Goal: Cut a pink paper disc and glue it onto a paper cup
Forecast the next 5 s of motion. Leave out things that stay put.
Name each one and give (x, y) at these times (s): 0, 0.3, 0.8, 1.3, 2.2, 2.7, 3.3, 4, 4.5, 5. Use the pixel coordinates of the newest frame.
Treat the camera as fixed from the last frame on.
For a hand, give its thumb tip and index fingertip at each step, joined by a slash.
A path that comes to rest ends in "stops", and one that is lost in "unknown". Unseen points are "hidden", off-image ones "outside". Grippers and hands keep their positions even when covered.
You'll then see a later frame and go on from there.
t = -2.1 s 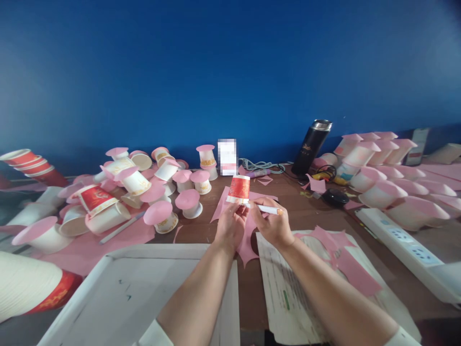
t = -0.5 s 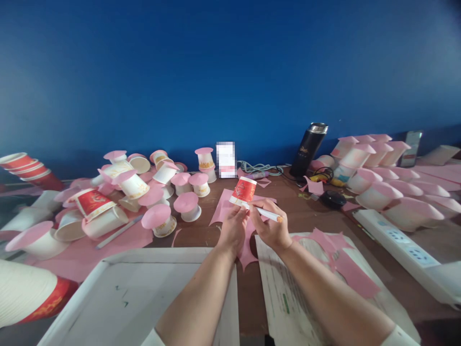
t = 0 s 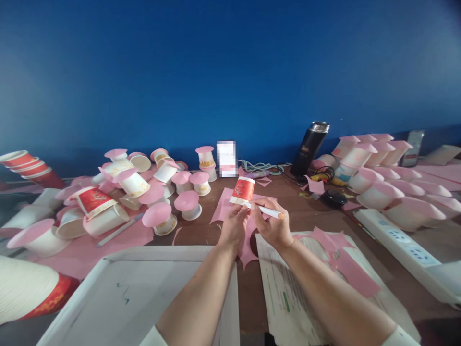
left hand: (251, 205)/(251, 206) (251, 204)/(251, 206) (247, 203)/(247, 205) (245, 201)/(246, 203) (246, 201)/(246, 202) (248, 202)/(250, 202) (252, 206)/(255, 215) stops

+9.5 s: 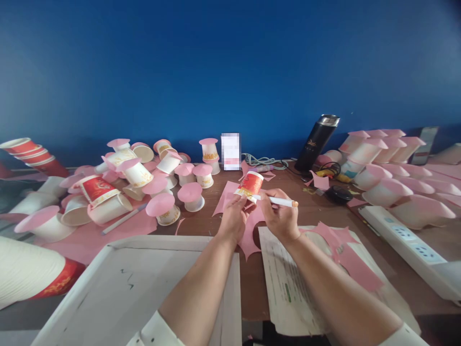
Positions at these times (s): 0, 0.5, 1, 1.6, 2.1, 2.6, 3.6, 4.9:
left hand: (249, 194)/(249, 193) (249, 194)/(249, 193) (249, 193)/(250, 194) (250, 193)/(253, 193) (255, 195)/(259, 199) unknown

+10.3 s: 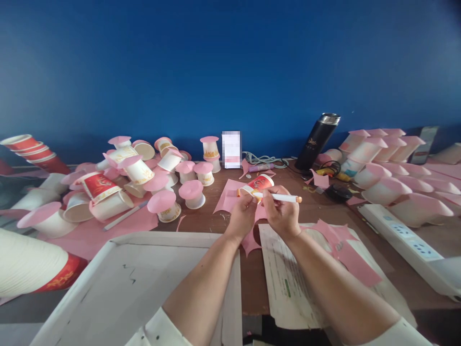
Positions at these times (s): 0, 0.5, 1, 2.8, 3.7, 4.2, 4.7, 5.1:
red and white paper cup: (258, 185) (249, 183) (255, 182) (248, 183) (250, 186) stops
left hand: (262, 196)/(262, 205) (240, 190)/(241, 189) (247, 191)/(249, 188) (241, 183)/(251, 183) (249, 197)/(246, 191) stops
right hand: (265, 192)/(263, 197) (275, 186)/(272, 177) (273, 181)/(267, 178) (262, 192)/(257, 180) (264, 190)/(260, 181) stops

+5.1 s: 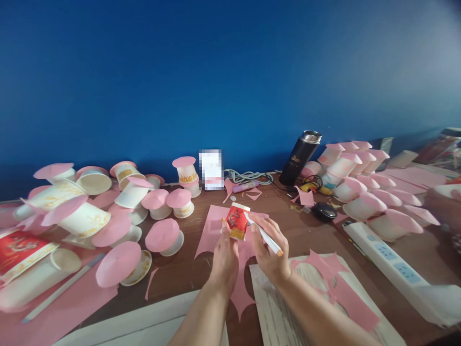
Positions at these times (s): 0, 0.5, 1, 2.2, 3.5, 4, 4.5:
left hand: (237, 238)/(235, 228) (234, 240)/(232, 222) (234, 240)/(231, 221) (235, 239)/(230, 219) (235, 238)/(230, 218) (236, 223)/(241, 217) (236, 223)/(235, 216)

